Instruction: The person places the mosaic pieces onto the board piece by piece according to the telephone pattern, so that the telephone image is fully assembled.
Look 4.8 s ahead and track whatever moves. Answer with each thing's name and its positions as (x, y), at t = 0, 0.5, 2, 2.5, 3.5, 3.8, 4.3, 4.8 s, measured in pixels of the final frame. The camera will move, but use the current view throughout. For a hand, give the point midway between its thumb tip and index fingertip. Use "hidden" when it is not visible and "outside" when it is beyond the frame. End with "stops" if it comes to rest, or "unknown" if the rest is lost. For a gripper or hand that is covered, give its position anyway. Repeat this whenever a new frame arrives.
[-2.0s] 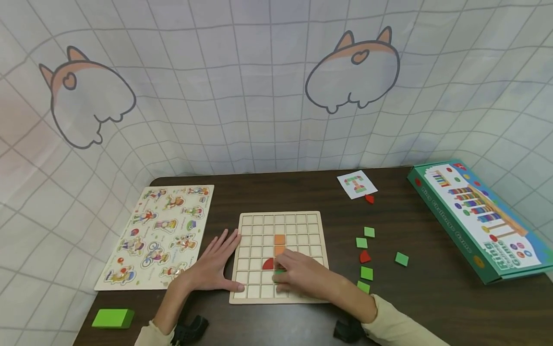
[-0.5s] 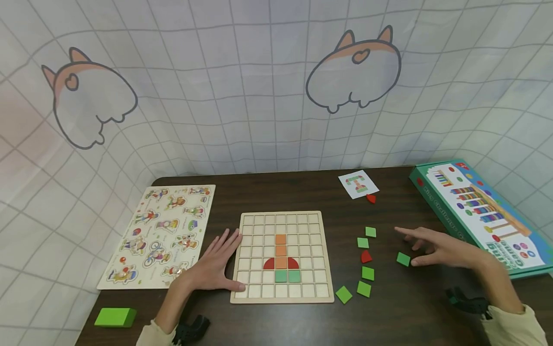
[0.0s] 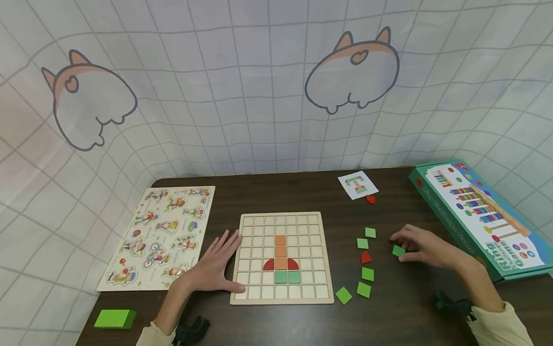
teal green square tile: (398, 251) (382, 245) (265, 279) stops
right hand: (388, 248) (374, 244) (266, 278) (267, 281) (355, 268) (355, 272) (359, 288) (356, 278)

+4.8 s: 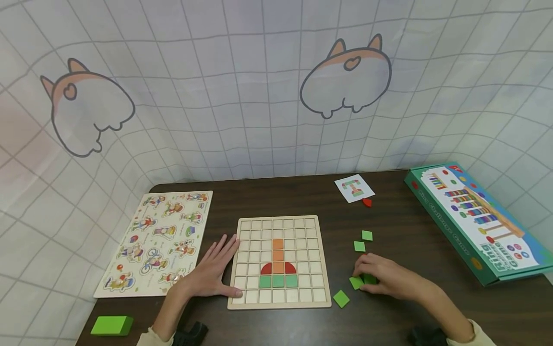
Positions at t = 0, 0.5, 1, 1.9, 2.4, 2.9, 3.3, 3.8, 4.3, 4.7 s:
bright green square tile: (356, 283) (354, 280) (296, 237) (277, 233) stops
bright green square tile: (341, 299) (341, 299) (341, 299) (341, 299) (341, 299) (341, 299) (341, 299) (341, 297) (340, 298) (326, 274)
right hand: (353, 281) (353, 279) (299, 238) (275, 235) (281, 234) (333, 271) (338, 289) (342, 295) (342, 298) (324, 273)

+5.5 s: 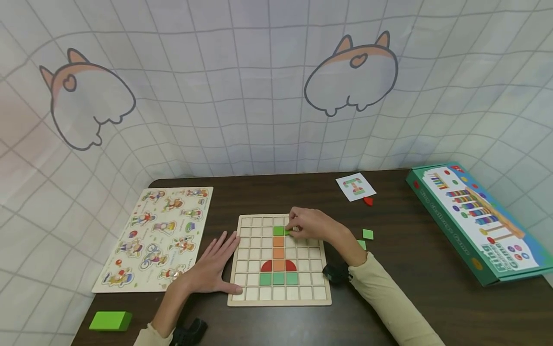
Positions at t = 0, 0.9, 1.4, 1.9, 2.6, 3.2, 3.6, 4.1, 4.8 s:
bright green square tile: (372, 276) (372, 276) (372, 276) (372, 278) (352, 257) (271, 229) (267, 231) stops
right hand: (287, 230) (326, 252) (366, 271) (365, 276) (346, 255) (271, 229) (265, 232) (273, 229) (358, 211)

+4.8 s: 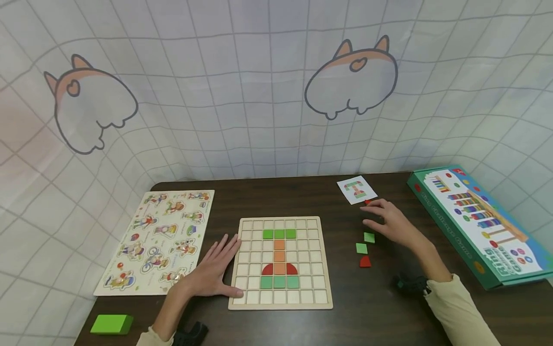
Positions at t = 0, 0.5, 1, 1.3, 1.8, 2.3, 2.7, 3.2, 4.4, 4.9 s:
red quarter-circle tile: (368, 203) (370, 208) (371, 209) (355, 203) (302, 227) (300, 233) stops
right hand: (359, 213) (365, 208) (367, 209) (351, 207) (302, 226) (297, 233) (297, 232) (297, 235) (360, 265) (360, 266)

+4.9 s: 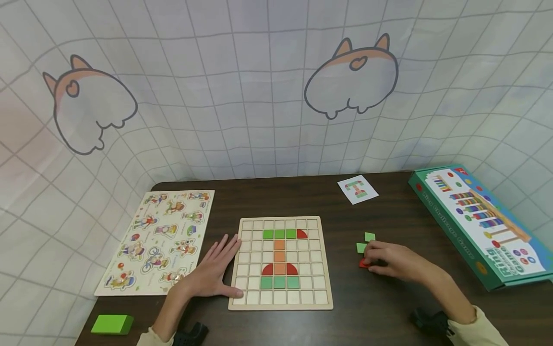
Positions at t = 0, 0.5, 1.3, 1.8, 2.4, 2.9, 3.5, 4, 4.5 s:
red quarter-circle tile: (364, 263) (307, 241) (257, 233) stops
light green square tile: (370, 236) (370, 236) (370, 236) (370, 236) (370, 236) (370, 236) (370, 236) (368, 235) (315, 235)
right hand: (361, 266) (304, 244) (255, 234) (254, 235) (258, 233) (343, 233) (364, 237) (364, 236) (314, 237)

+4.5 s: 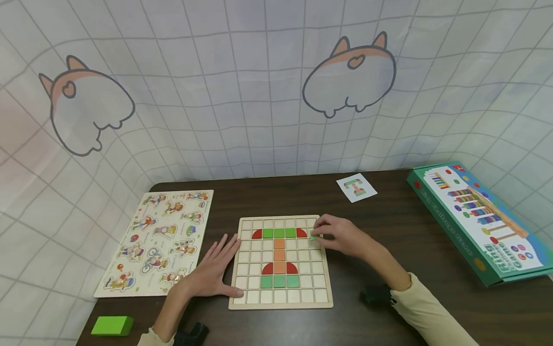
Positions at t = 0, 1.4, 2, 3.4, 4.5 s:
light green square tile: (314, 234) (303, 244) (303, 244) (303, 244) hidden
light green square tile: hidden hidden (361, 246) (302, 236) hidden
right hand: (314, 236) (315, 240) (357, 245) (301, 237) unknown

